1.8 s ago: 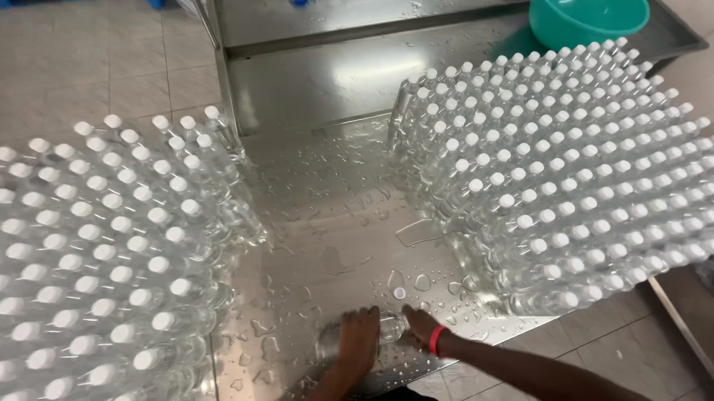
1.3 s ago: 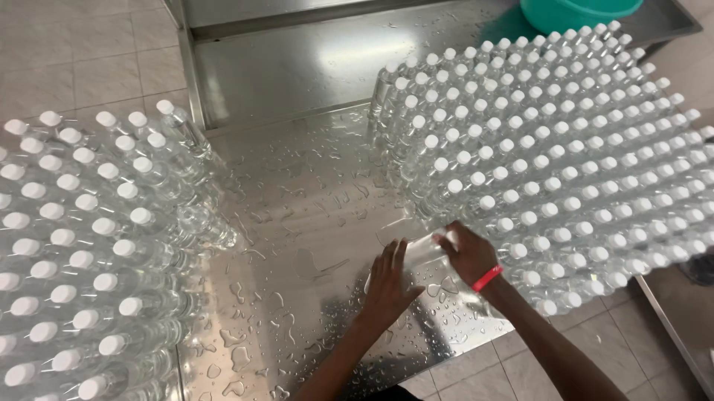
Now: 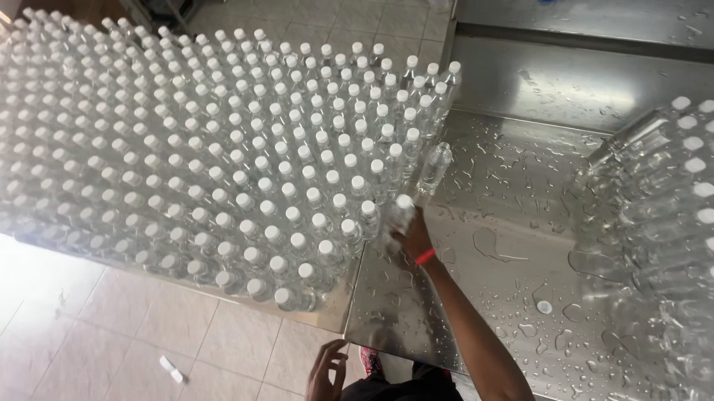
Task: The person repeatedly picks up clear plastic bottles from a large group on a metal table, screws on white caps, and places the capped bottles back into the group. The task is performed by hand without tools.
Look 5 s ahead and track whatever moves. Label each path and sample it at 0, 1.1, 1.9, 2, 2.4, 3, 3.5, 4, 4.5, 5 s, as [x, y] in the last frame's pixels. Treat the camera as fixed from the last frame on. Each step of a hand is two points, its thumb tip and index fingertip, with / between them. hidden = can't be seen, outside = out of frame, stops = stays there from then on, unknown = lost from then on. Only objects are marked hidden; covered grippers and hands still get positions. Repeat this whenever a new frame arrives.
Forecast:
clear plastic bottle with white cap: [398, 223] [447, 275] [512, 319] [512, 328] [508, 361] [527, 360] [563, 335] [685, 313] hidden hidden
left hand: [345, 362]/[349, 346] [464, 295]/[448, 265] [502, 350]/[499, 319] [503, 358]/[500, 330] [506, 399]/[521, 365] [507, 384]/[523, 384] [559, 374]/[570, 336] [521, 322]/[514, 282] [418, 349]/[404, 322] [371, 369]/[360, 335]
right hand: [382, 227]/[399, 201] [460, 313]/[448, 284] [524, 337]/[523, 310] [520, 344]/[525, 323] [529, 391]/[540, 359] [559, 356]/[557, 363] [605, 359]/[599, 357] [683, 307]/[695, 311] [453, 284]/[444, 266] [373, 248]/[391, 219]

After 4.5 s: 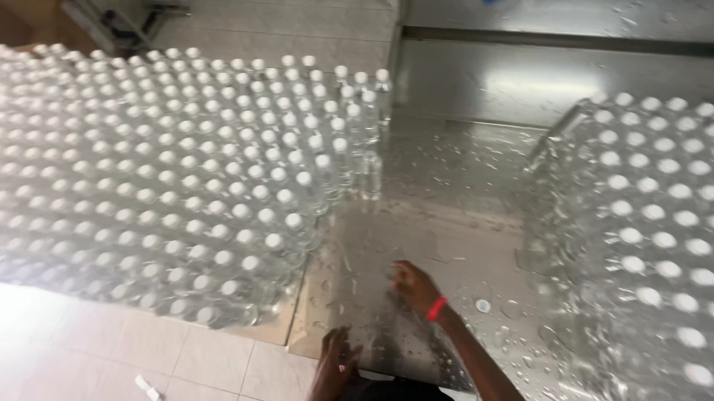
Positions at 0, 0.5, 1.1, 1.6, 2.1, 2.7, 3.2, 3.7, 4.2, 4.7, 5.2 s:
clear plastic bottle with white cap: hidden [321, 240] [381, 288] [388, 279] [384, 295] [375, 322] [389, 326] [430, 353] [469, 319] [563, 349] [626, 334]
left hand: [364, 355]/[351, 328] [321, 377]/[309, 344] [341, 346]/[339, 316] [380, 309]/[365, 275] [408, 308]/[391, 276] [393, 337]/[392, 301] [403, 343]/[404, 308] [420, 377]/[432, 351] [463, 337]/[491, 332] [556, 376]/[571, 350] [454, 347]/[447, 302]
right hand: [391, 288]/[389, 269] [311, 258]/[333, 227] [384, 278]/[375, 281] [375, 294]/[388, 266] [424, 307]/[419, 274] [403, 302]/[433, 341] [419, 317]/[438, 332] [437, 375]/[455, 334] [504, 347]/[488, 369] [568, 381]/[579, 368] [619, 328]/[638, 325]

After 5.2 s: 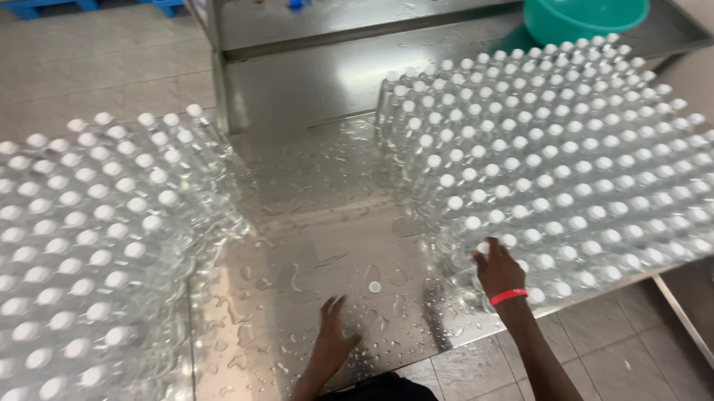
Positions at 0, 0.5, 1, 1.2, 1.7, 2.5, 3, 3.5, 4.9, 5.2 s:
clear plastic bottle with white cap: hidden hidden [186, 336] [245, 341] [262, 335] [277, 343] [270, 352] [289, 364] [342, 377] [385, 321]
left hand: [365, 339]/[346, 301] outside/[284, 380] outside outside [262, 378]/[257, 357] [309, 348]/[297, 317] [313, 345]/[303, 316] [319, 372]/[318, 334] [359, 400]/[366, 387] [397, 333]/[412, 311]
right hand: [474, 255]/[487, 246] [237, 351]/[232, 318] [198, 354]/[207, 315] [258, 334]/[259, 339] [267, 338]/[272, 329] [329, 312]/[298, 309] [318, 312]/[350, 334] [334, 320]/[358, 348] [390, 356]/[401, 352] [440, 319]/[441, 342]

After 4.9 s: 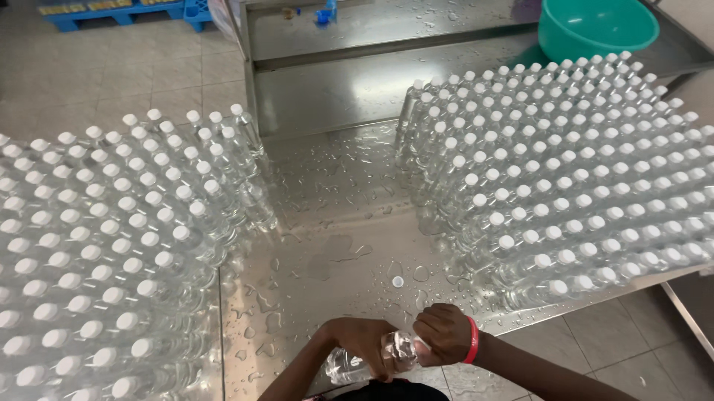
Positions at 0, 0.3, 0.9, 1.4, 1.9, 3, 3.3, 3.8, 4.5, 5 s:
clear plastic bottle with white cap: [377, 355] [409, 315] [503, 282] hidden hidden [504, 276] stops
clear plastic bottle with white cap: hidden hidden hidden hidden [194, 343] [285, 312] [319, 316] [318, 328] [357, 355] [365, 356]
left hand: [387, 386]/[394, 373] [417, 331]/[433, 309] [396, 327]/[386, 291] outside outside [315, 325]/[294, 302] [335, 342]/[322, 313] [339, 346]/[331, 310] [361, 393]/[371, 353] [376, 388]/[385, 363]
right hand: [417, 345]/[427, 343] [461, 318]/[463, 341] [508, 280]/[517, 271] [294, 342]/[293, 322] [186, 369]/[190, 324] [299, 352]/[295, 312] [342, 312]/[324, 298] [352, 300]/[385, 326] [380, 374]/[381, 332] [398, 362]/[407, 338]

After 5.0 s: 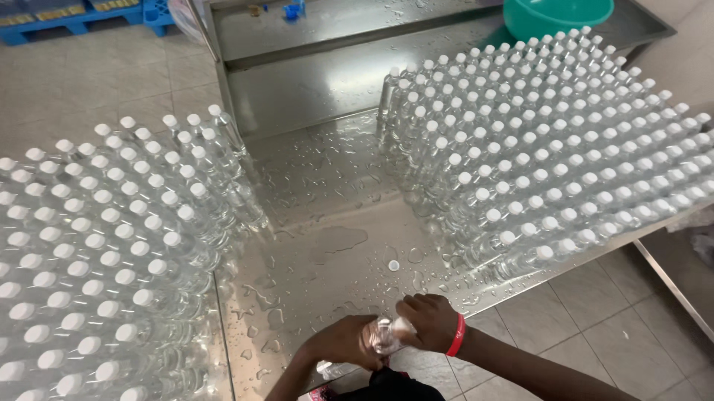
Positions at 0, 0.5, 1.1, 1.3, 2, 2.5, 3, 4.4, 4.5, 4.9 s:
clear plastic bottle with white cap: [366, 344] [394, 307] [477, 285] [497, 274] hidden hidden hidden [502, 271] stops
loose white bottle cap: [394, 265] [394, 265] [394, 265] [394, 265] [394, 265] [385, 268] [247, 294] [249, 288] stops
left hand: [379, 374]/[386, 348] [407, 310]/[418, 298] [463, 325]/[458, 280] [389, 334]/[383, 300] outside outside outside outside/[307, 390] outside/[310, 387] [318, 399]/[308, 382]
right hand: [399, 346]/[405, 322] [441, 314]/[449, 338] [496, 295]/[508, 292] [507, 280]/[517, 272] [278, 341]/[272, 342] [389, 272]/[387, 264] [249, 320]/[238, 309] [339, 279]/[354, 273] [338, 279]/[354, 271] [338, 281]/[341, 279]

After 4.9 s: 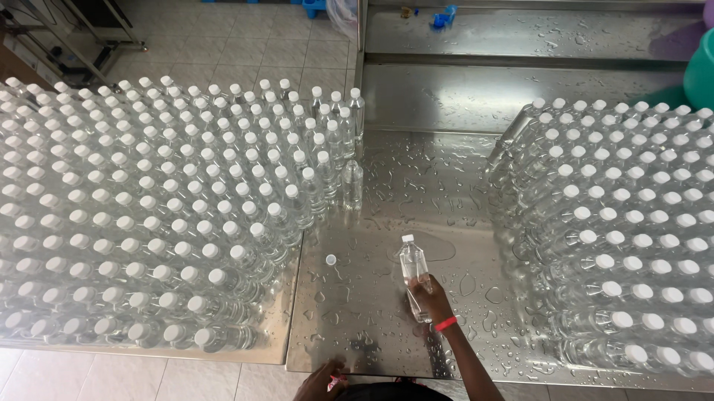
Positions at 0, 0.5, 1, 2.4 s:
clear plastic bottle with white cap: [416, 277] [406, 264] [346, 304] [397, 364]
left hand: [354, 387]/[348, 367] [349, 355]/[348, 348] [368, 329]/[350, 300] outside/[431, 383]
right hand: [410, 288]/[412, 287] [391, 308]/[397, 271] [348, 349]/[349, 332] [424, 398]/[448, 372]

